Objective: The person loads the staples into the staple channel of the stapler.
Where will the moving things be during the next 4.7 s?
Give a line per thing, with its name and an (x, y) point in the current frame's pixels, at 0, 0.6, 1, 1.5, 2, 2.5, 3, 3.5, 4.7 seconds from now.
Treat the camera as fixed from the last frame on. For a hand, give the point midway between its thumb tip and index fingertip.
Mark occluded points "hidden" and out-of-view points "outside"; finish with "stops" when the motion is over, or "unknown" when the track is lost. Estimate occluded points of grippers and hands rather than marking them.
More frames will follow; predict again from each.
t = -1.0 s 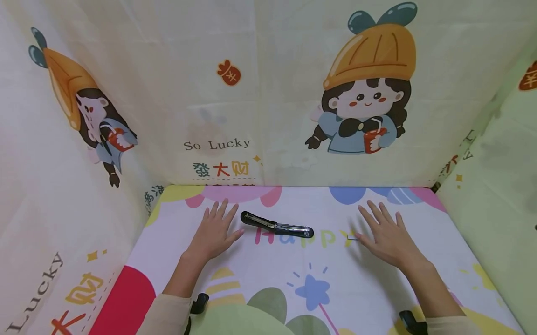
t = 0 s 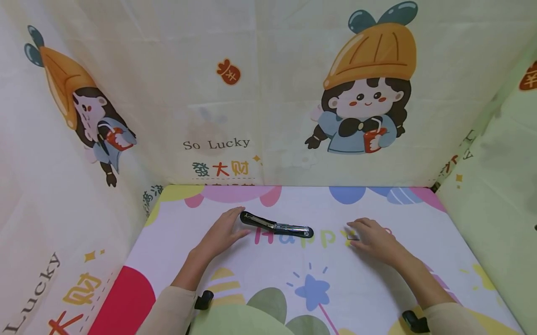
small strip of staples: (352, 238) (353, 238) (353, 238) (352, 238) (350, 237) (336, 229) (310, 225) (294, 224) (285, 226)
right hand: (352, 236) (351, 239) (352, 239) (353, 240) (351, 238) (337, 232) (311, 229) (293, 228) (284, 230)

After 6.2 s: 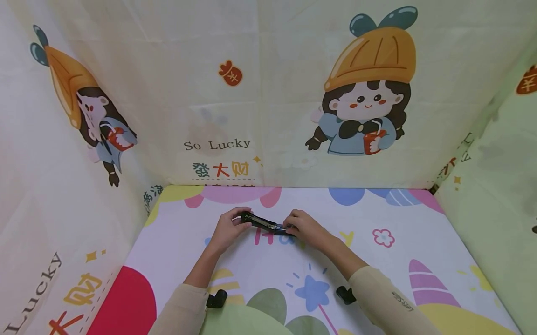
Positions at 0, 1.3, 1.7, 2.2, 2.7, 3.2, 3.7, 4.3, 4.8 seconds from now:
black stapler: (276, 228) (276, 228) (276, 228) (276, 228) (276, 228) (277, 228) (280, 227) (283, 227) (287, 226)
left hand: (250, 219) (250, 219) (249, 219) (250, 219) (250, 219) (251, 218) (258, 215) (270, 213) (280, 215)
right hand: (284, 232) (294, 234) (299, 235) (302, 235) (310, 236) stops

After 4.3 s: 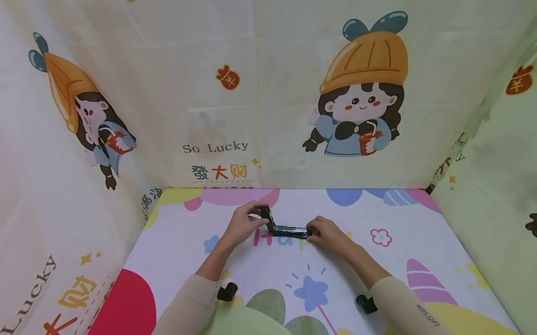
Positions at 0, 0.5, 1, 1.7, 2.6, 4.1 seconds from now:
black stapler: (281, 228) (285, 227) (289, 225) (294, 226) stops
left hand: (268, 214) (278, 215) (290, 217) (299, 224) (295, 228) (296, 229)

